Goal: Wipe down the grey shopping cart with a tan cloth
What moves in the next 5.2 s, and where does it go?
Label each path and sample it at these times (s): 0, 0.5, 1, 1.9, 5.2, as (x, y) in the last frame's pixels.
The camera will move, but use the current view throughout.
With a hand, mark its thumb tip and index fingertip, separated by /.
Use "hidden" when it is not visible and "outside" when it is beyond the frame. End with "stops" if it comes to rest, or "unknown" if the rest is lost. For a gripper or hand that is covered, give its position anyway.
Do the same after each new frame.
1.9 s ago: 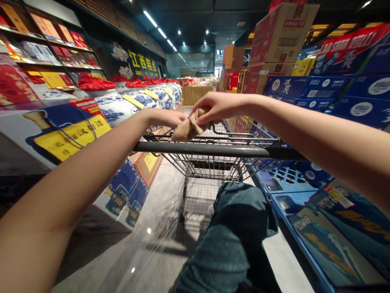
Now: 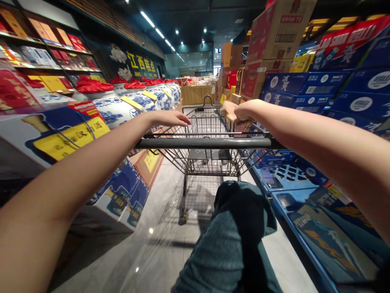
tan cloth: (203, 115) (182, 134) (187, 136) (181, 140) hidden
grey shopping cart: (210, 150) (205, 153) (204, 155) (206, 159) (204, 152)
left hand: (188, 126)/(191, 125) (178, 126)/(183, 126) (185, 122)/(193, 124) (188, 146)/(194, 143) unknown

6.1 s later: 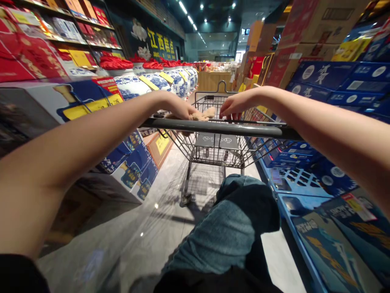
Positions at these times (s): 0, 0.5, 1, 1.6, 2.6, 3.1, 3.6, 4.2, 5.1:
tan cloth: (202, 115) (203, 116) (200, 115) (184, 116) (194, 113) (200, 113) (223, 115) (231, 117) (244, 122)
left hand: (189, 135)/(198, 134) (186, 132)/(197, 132) (186, 131)/(194, 130) (175, 133)/(181, 130) (185, 132)/(194, 130) (188, 131)/(193, 127) (215, 132)/(222, 122) (224, 124)/(236, 99) (187, 119)/(187, 120)
right hand: (218, 119)/(221, 123) (219, 118)/(220, 122) (217, 118)/(219, 122) (231, 118)/(243, 120) (244, 115)/(250, 119) (247, 111)/(246, 115) (232, 113)/(235, 115) (230, 125)/(227, 119) (244, 128)/(259, 131)

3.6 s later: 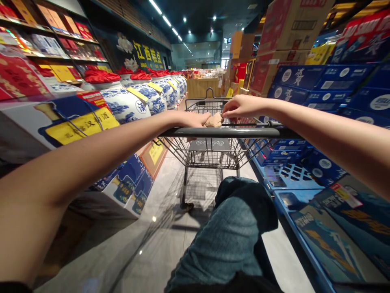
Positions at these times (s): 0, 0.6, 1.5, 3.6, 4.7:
tan cloth: (213, 121) (220, 123) (233, 126) (226, 126) (235, 128)
left hand: (207, 138)/(213, 127) (214, 131)/(224, 105) (179, 127)/(179, 128) (181, 126)/(188, 128) (184, 126)/(190, 124)
right hand: (221, 119)/(224, 121) (220, 131)/(217, 125) (234, 132)/(248, 133) (223, 133)/(226, 130) (230, 136)/(233, 134)

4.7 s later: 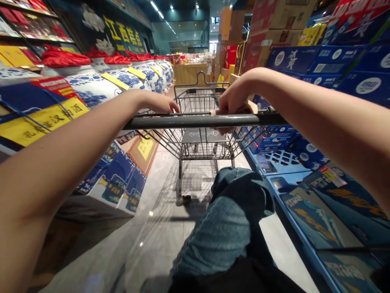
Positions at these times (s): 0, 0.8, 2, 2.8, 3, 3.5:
tan cloth: (230, 116) (224, 114) (233, 114) (216, 111) (215, 112) (201, 113)
left hand: (174, 116)/(180, 114) (179, 112)/(181, 115) (181, 113)/(182, 115) (181, 111)/(182, 115) (181, 112)/(181, 115) (188, 108)/(185, 111)
right hand: (226, 126)/(228, 124) (224, 115)/(225, 114) (225, 125)/(233, 120) (221, 114)/(212, 115) (228, 114)/(219, 113) (212, 111)/(202, 108)

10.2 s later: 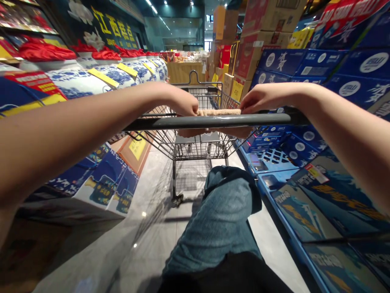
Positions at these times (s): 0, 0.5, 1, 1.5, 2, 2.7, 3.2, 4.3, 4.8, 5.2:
tan cloth: (216, 119) (248, 120) (226, 116) (226, 117) (219, 120) (174, 122) (214, 120) (214, 121) (173, 123) (207, 120)
left hand: (196, 126)/(193, 123) (245, 115)/(242, 121) (214, 124)/(213, 127) (216, 124)/(217, 124) (192, 121)/(186, 121) (140, 125)/(130, 126) (201, 128)/(200, 124) (184, 120)/(176, 122) (132, 122)/(130, 123) (190, 122)/(188, 122)
right hand: (244, 114)/(239, 117) (252, 106)/(252, 115) (238, 114)/(244, 115) (242, 127)/(246, 122) (246, 123)/(244, 119) (245, 117)/(243, 119) (239, 123)/(236, 117) (249, 119)/(244, 120) (244, 119)/(244, 121) (244, 119)/(246, 120)

